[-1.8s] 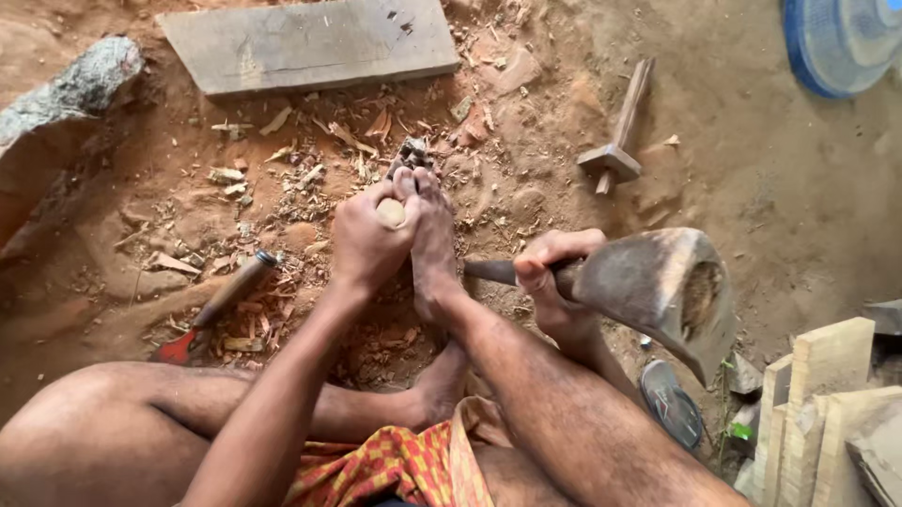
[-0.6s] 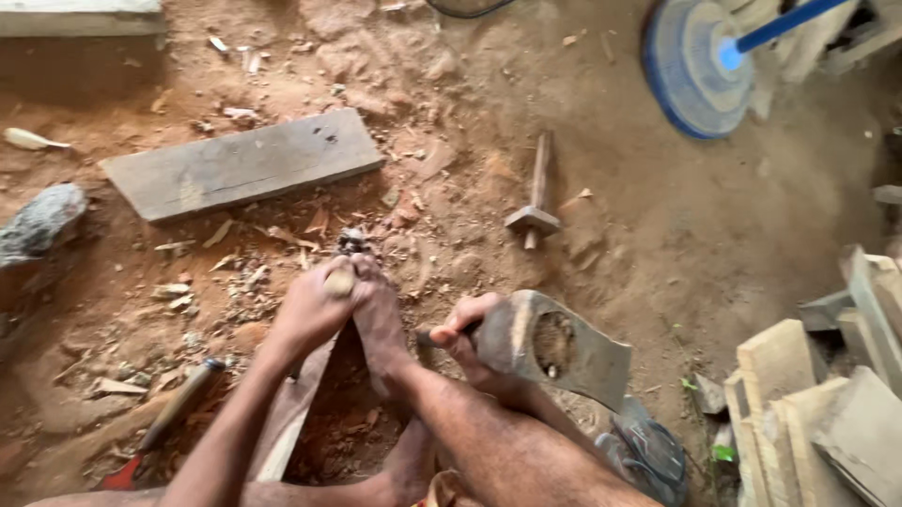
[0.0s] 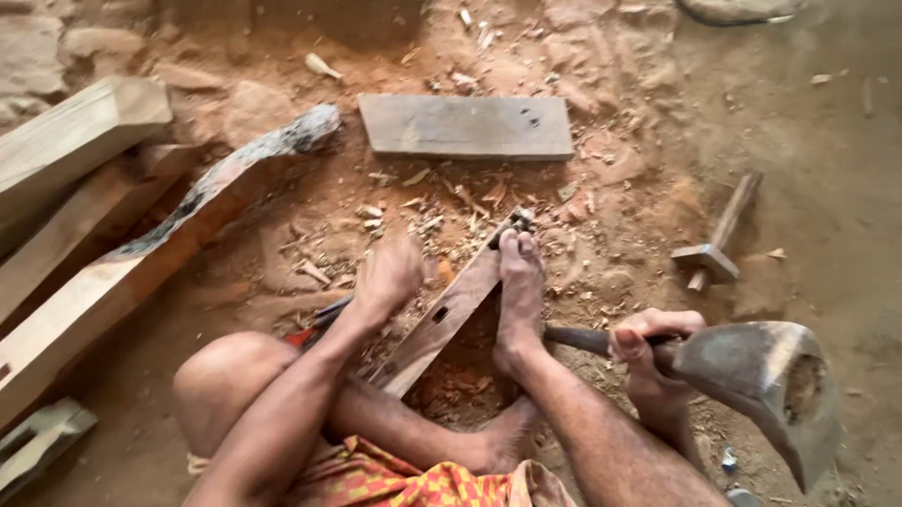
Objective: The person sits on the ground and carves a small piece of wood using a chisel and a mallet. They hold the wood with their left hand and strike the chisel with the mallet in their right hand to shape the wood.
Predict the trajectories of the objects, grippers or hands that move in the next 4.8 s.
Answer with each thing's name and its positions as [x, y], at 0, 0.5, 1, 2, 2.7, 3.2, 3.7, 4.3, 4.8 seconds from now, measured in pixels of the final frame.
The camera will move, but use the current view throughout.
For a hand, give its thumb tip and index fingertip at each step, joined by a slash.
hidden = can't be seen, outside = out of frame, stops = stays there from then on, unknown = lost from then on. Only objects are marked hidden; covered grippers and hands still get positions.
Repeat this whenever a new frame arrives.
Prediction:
wooden-handled chisel: [352, 299] [489, 265] [496, 256] [520, 267] [518, 265] [515, 270] [500, 277] [483, 291] [503, 254]
iron adze with dark handle: [719, 363] [738, 379] [729, 381] [715, 376] [680, 294] [702, 277] [743, 360] [582, 309] [706, 333]
left hand: [416, 245]/[407, 267] [531, 284]/[519, 266] [534, 273]/[516, 260] [550, 287]/[527, 270] [540, 287]/[526, 268] [540, 290]/[520, 279] [526, 301]/[517, 284] [517, 309]/[513, 265] [479, 331]/[460, 339]
right hand: [512, 252]/[511, 244] [515, 243]/[493, 239] [496, 263]/[479, 256] [474, 272]/[469, 262] [476, 289]/[480, 276] [471, 288]/[480, 272] [523, 276]/[507, 264] [542, 332]/[553, 322] [506, 270]/[499, 254]

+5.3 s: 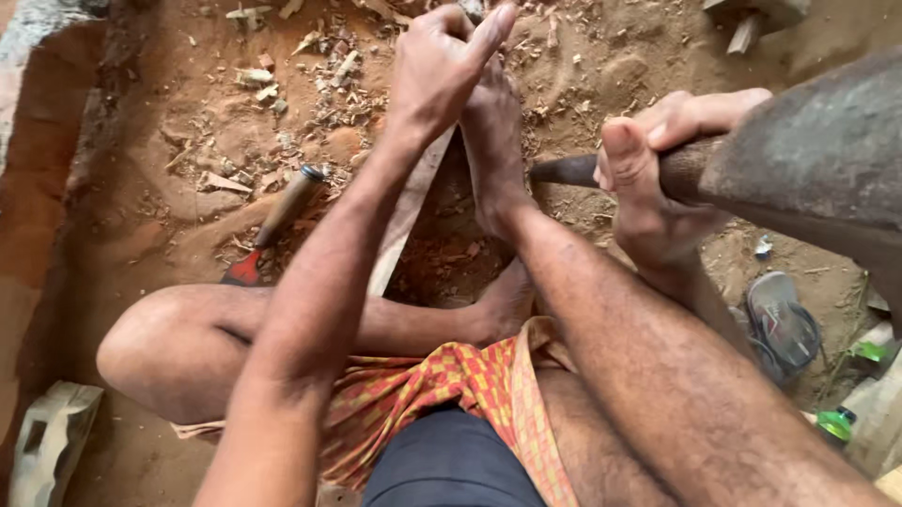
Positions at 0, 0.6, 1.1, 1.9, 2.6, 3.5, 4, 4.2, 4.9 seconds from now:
wooden-handled chisel: [471, 14] [365, 120] [449, 88] [491, 74] [465, 122] [458, 67] [453, 47] [289, 205] [376, 150]
iron adze with dark handle: [768, 166] [766, 185] [802, 175] [804, 170] [552, 117] [744, 154] [676, 147] [681, 139] [647, 139]
left hand: [509, 13]/[475, 58] [431, 148]/[401, 137] [499, 102]/[459, 91] [525, 96]/[508, 82] [504, 151]/[485, 115] [486, 61]/[474, 87] [479, 57]/[445, 91] [381, 159]/[367, 184] [403, 161]/[384, 155]
right hand: [463, 81]/[459, 71] [445, 71]/[469, 40] [487, 93]/[466, 99] [469, 104]/[458, 106] [450, 142]/[461, 84] [497, 81]/[493, 53] [546, 143]/[548, 135] [558, 148]/[574, 140] [470, 71]/[455, 39]

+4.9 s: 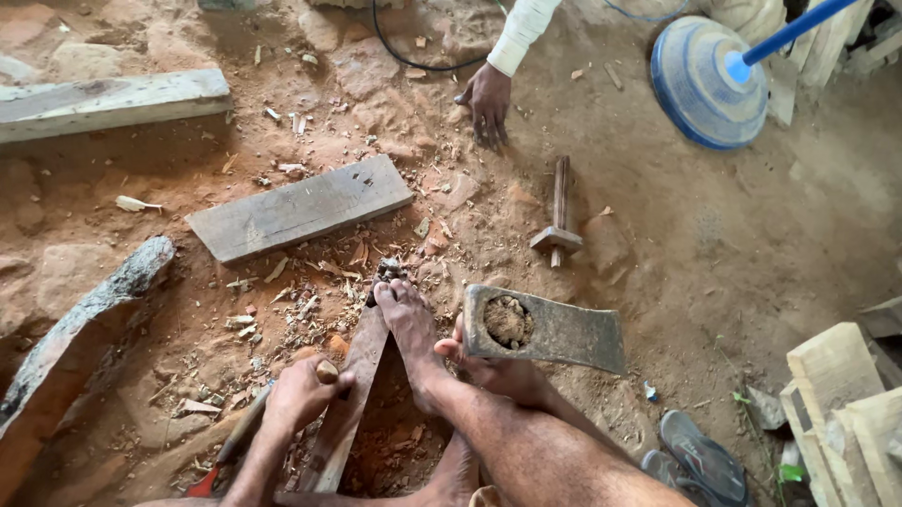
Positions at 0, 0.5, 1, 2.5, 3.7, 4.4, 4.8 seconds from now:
wooden-handled chisel: [326, 373] [326, 368] [334, 373] [268, 430] [254, 426] [254, 408] [339, 332]
iron adze with dark handle: [521, 330] [514, 340] [534, 337] [544, 316] [526, 312] [530, 316] [548, 322]
left hand: [349, 378]/[332, 377] [351, 384]/[335, 369] [342, 388]/[343, 364] [332, 374]/[333, 362] [323, 395]/[331, 370] [350, 403]/[327, 384] [378, 348]/[352, 317]
right hand: [394, 305]/[382, 287] [390, 305]/[382, 291] [396, 298]/[380, 283] [474, 340]/[488, 324] [464, 338]/[474, 321] [462, 344]/[472, 328] [473, 348]/[494, 334]

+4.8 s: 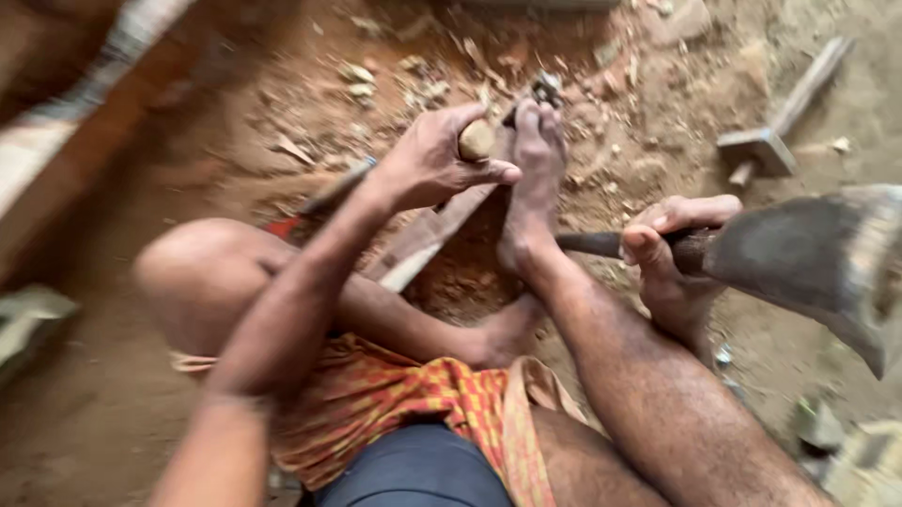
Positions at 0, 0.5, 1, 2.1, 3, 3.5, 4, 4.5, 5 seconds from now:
wooden-handled chisel: [476, 139] [541, 137] [544, 147] [555, 139] [541, 169] [543, 144] [545, 117] [548, 90] [452, 169]
iron adze with dark handle: [761, 251] [787, 287] [799, 298] [741, 233] [620, 166] [574, 164] [725, 218] [736, 268] [732, 266]
left hand: [513, 179]/[494, 129] [589, 177]/[559, 133] [583, 182]/[565, 146] [577, 177]/[573, 125] [559, 198]/[555, 169] [526, 191]/[540, 166] [521, 194]/[483, 209] [579, 97]/[543, 128] [487, 184]/[460, 166]
right hand: [634, 233]/[668, 229] [727, 256]/[755, 252] [743, 271]/[738, 279] [763, 200]/[745, 214] [532, 210]/[544, 186] [525, 213]/[525, 193] [617, 197]/[658, 190] [628, 219]/[663, 225] [620, 204]/[654, 214]

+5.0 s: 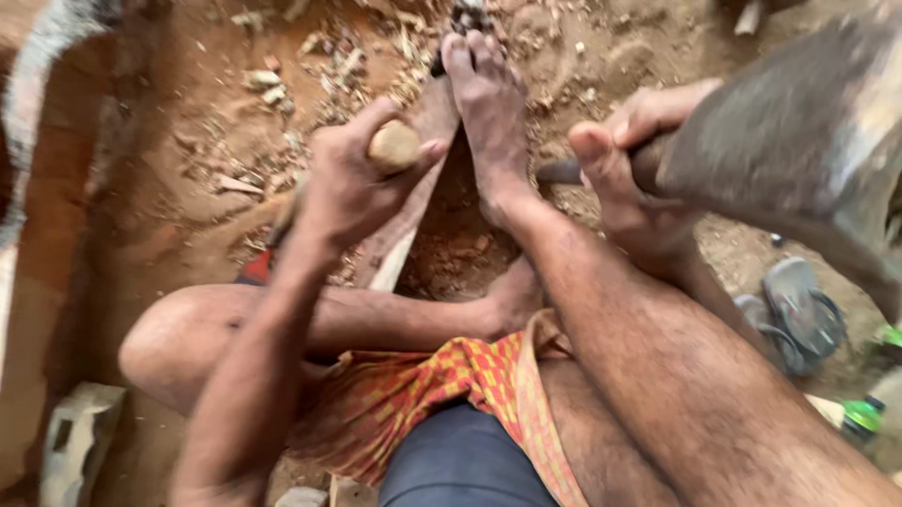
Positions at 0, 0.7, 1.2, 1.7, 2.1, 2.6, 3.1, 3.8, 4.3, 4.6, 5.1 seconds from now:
wooden-handled chisel: [393, 146] [399, 119] [466, 92] [465, 83] [510, 88] [468, 123] [486, 105] [457, 111] [438, 115] [402, 204] [454, 19]
iron adze with dark handle: [733, 162] [741, 161] [754, 159] [793, 151] [806, 145] [557, 67] [813, 74] [532, 91] [689, 126] [748, 150] [760, 132]
left hand: [434, 150]/[402, 139] [448, 143]/[393, 111] [516, 117]/[483, 92] [520, 105]/[490, 76] [540, 109]/[524, 85] [514, 136]/[507, 85] [521, 141]/[505, 105] [493, 155]/[491, 80] [489, 117]/[477, 137] [448, 134]/[448, 175] [479, 18]/[471, 88]
right hand: [582, 127]/[623, 127] [616, 143]/[674, 130] [665, 125]/[728, 109] [693, 130]/[752, 120] [707, 134]/[749, 115] [543, 152]/[545, 132] [491, 165]/[493, 145] [509, 122]/[506, 100] [478, 95]/[475, 49] [454, 51]/[449, 50] [459, 55]/[466, 53]

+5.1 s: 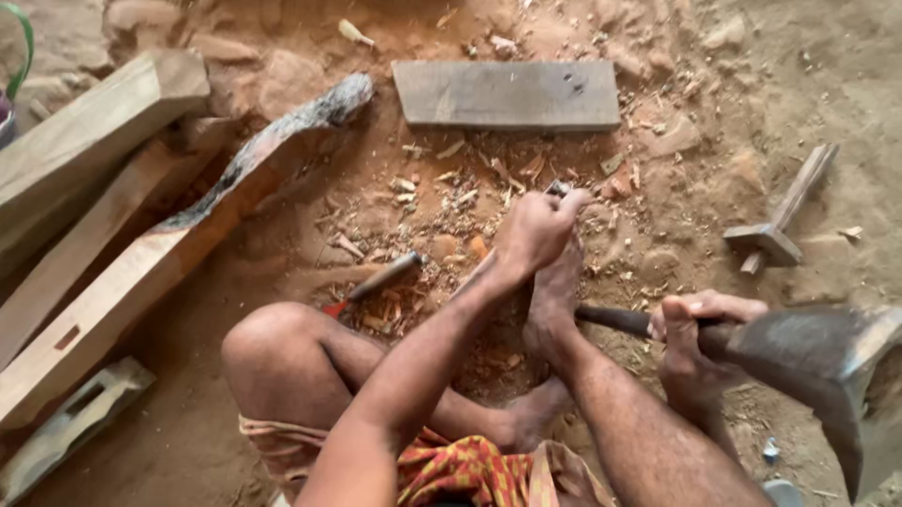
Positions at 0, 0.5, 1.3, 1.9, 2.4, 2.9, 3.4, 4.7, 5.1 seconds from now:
wooden-handled chisel: [555, 201] [566, 210] [367, 300] [393, 280] [567, 246] [568, 237] [577, 247] [574, 260] hidden
iron adze with dark handle: [768, 349] [768, 349] [763, 342] [768, 359] [811, 391] [834, 403] [843, 387] [770, 352] [623, 271]
left hand: [574, 207]/[551, 247] [584, 214]/[568, 202] [469, 323]/[464, 281] [470, 209]/[474, 188] [605, 260]/[580, 246] [601, 251]/[575, 233] [607, 277]/[587, 236] [577, 300]/[591, 257] [597, 276]/[606, 252]
right hand: [554, 225]/[554, 224] [554, 230]/[539, 236] [557, 210]/[535, 216] [549, 220]/[546, 200] [536, 262]/[527, 252] [537, 271]/[534, 263] [543, 282]/[544, 275] [505, 282]/[515, 257] [580, 309]/[588, 278]

